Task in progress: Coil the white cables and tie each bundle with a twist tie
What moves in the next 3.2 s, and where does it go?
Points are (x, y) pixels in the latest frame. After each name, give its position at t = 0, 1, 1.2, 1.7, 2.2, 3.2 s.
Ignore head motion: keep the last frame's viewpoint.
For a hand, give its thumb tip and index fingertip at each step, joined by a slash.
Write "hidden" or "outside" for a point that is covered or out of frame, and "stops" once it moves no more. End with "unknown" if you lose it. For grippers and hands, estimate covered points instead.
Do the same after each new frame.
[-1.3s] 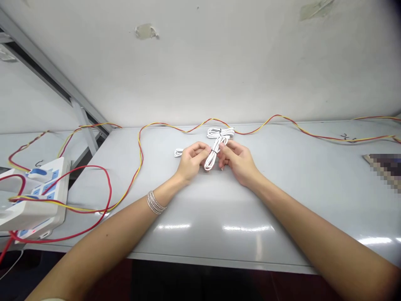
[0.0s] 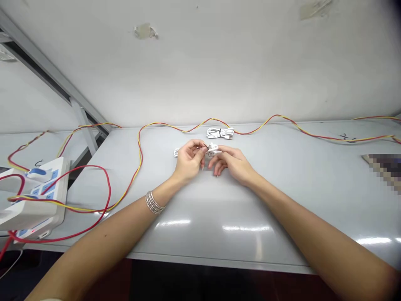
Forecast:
black twist tie: (207, 148) (210, 149) (208, 147) (209, 148) (211, 150) (198, 138)
right hand: (210, 154)/(206, 152) (218, 140)/(207, 149) (216, 142)/(216, 167) (205, 160)/(205, 159) (209, 151)/(217, 161) (209, 152)/(222, 163)

